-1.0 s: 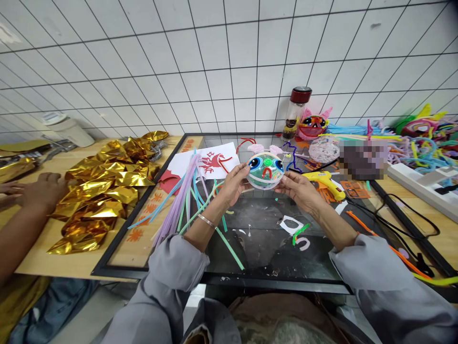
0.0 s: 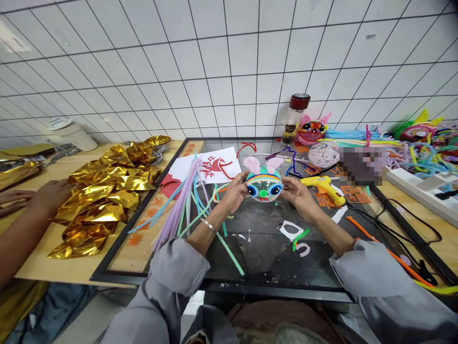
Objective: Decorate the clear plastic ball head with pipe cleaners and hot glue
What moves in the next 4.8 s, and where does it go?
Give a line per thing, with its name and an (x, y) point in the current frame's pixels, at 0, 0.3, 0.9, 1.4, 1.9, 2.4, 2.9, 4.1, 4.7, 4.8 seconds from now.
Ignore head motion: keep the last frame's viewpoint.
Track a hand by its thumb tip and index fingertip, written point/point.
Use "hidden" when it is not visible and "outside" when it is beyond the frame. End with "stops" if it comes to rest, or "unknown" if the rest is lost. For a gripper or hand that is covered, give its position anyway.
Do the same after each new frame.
left hand: (247, 191)/(251, 173) (248, 192)/(251, 175) (250, 186)/(252, 175) stops
right hand: (277, 191)/(277, 181) (278, 194)/(277, 182) (279, 190)/(273, 179) (281, 185)/(275, 175) (281, 182)/(274, 177) (283, 183)/(277, 177) (284, 183)/(277, 178) (286, 181)/(279, 178) (282, 185)/(276, 178) (281, 186)/(275, 178)

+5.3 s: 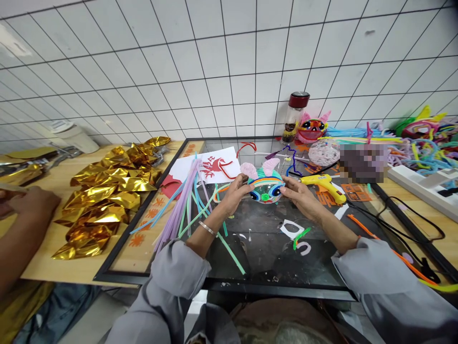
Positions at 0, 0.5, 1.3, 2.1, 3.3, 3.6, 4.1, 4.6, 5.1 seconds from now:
clear plastic ball head with eyes and pink ears: (266, 187) (266, 187) (266, 187) (266, 187) (266, 187) (266, 187) (266, 187) (266, 179) (274, 179)
light green pipe cleaner: (203, 213) (203, 213) (210, 192) (209, 189) (203, 176) (206, 174) (221, 194) (231, 193) (249, 202)
right hand: (278, 188)/(275, 179) (280, 186)/(276, 178) (294, 177)/(292, 176) (298, 175)/(297, 179) (301, 181)/(298, 177) (293, 187)/(290, 183) (275, 204)/(282, 201) (278, 189)/(278, 172) (281, 185)/(294, 158)

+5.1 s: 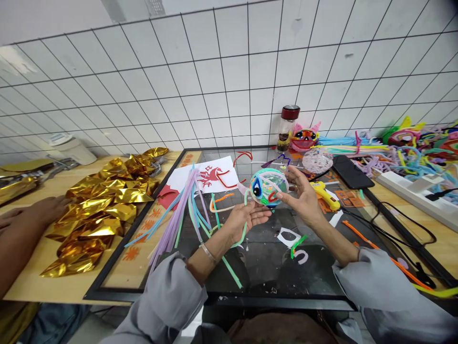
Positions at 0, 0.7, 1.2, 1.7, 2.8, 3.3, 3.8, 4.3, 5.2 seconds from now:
clear plastic ball head with eyes and pink ears: (269, 187) (270, 189) (266, 184) (260, 185) (259, 194) stops
light green pipe cleaner: (245, 210) (248, 211) (242, 209) (232, 204) (233, 206) stops
left hand: (256, 199)/(263, 205) (258, 203)/(267, 208) (252, 193)/(258, 199) (239, 184)/(245, 185) (240, 187)/(245, 186) stops
right hand: (276, 193)/(287, 166) (277, 193)/(286, 167) (275, 195)/(287, 168) (267, 203)/(272, 186) (267, 208)/(266, 195) (272, 207)/(270, 189) (278, 201)/(276, 188) (270, 205)/(268, 193) (272, 204)/(272, 191)

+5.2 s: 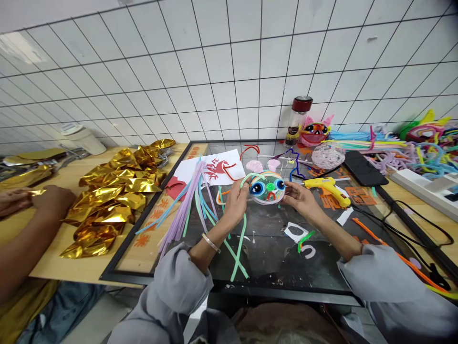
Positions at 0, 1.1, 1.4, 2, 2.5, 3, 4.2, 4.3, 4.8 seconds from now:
light green pipe cleaner: (243, 200) (235, 190) (249, 194) (251, 193) (246, 181) stops
left hand: (247, 183)/(251, 178) (239, 180)/(247, 176) (256, 193)/(267, 191) (264, 191)/(266, 196) (253, 181)/(255, 184) stops
right hand: (279, 198)/(279, 185) (317, 175)/(312, 181) (284, 189)/(275, 166) (273, 191)/(271, 195) (280, 175)/(278, 181) (282, 173)/(283, 178) stops

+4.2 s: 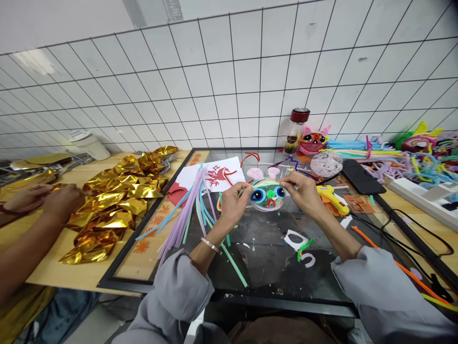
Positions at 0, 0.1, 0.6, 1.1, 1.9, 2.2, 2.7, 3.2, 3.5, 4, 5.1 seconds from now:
light green pipe cleaner: (248, 187) (247, 187) (248, 187) (248, 188) (248, 187) (249, 189) (250, 189) (249, 189) (251, 184) (259, 204) (262, 203)
left hand: (250, 188)/(252, 191) (250, 188)/(252, 191) (250, 189)/(253, 189) (250, 187)/(252, 189) (251, 188)/(252, 188) (251, 190)/(253, 190) (252, 191)/(254, 189) (252, 191)/(254, 189) (252, 188)/(254, 187) (260, 201)/(260, 206) (261, 203)/(262, 206)
right hand: (280, 183)/(279, 188) (280, 182)/(279, 187) (281, 183)/(281, 187) (283, 183)/(280, 187) (280, 184)/(280, 189) (280, 185)/(280, 190) (280, 186)/(280, 190) (280, 186)/(279, 190) (281, 183)/(280, 186) (296, 196)/(295, 202) (287, 205)/(278, 198)

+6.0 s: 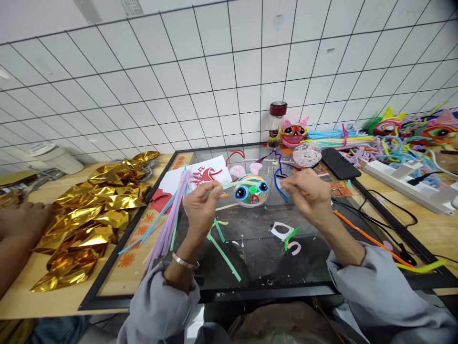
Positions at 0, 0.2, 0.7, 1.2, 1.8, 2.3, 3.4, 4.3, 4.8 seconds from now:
light green pipe cleaner: (216, 191) (200, 191) (212, 192) (221, 200) (227, 204) (227, 204) (228, 204) (227, 208) (235, 213)
small red-handled scissors: (262, 159) (262, 159) (262, 159) (262, 159) (262, 159) (262, 161) (284, 155) (258, 199) (256, 207)
left hand: (221, 186)/(220, 187) (208, 178)/(204, 182) (218, 179)/(214, 179) (228, 184)/(225, 185) (235, 186)/(233, 189) (236, 187)/(232, 190) (237, 186)/(234, 190) (235, 186)/(233, 191) (246, 194)/(244, 200)
right hand: (283, 185)/(281, 191) (299, 167)/(289, 180) (274, 181)/(261, 178) (261, 185)/(260, 190) (260, 186)/(258, 188) (262, 181)/(260, 181) (285, 158)/(285, 155) (255, 202)/(256, 188) (252, 208)/(250, 192)

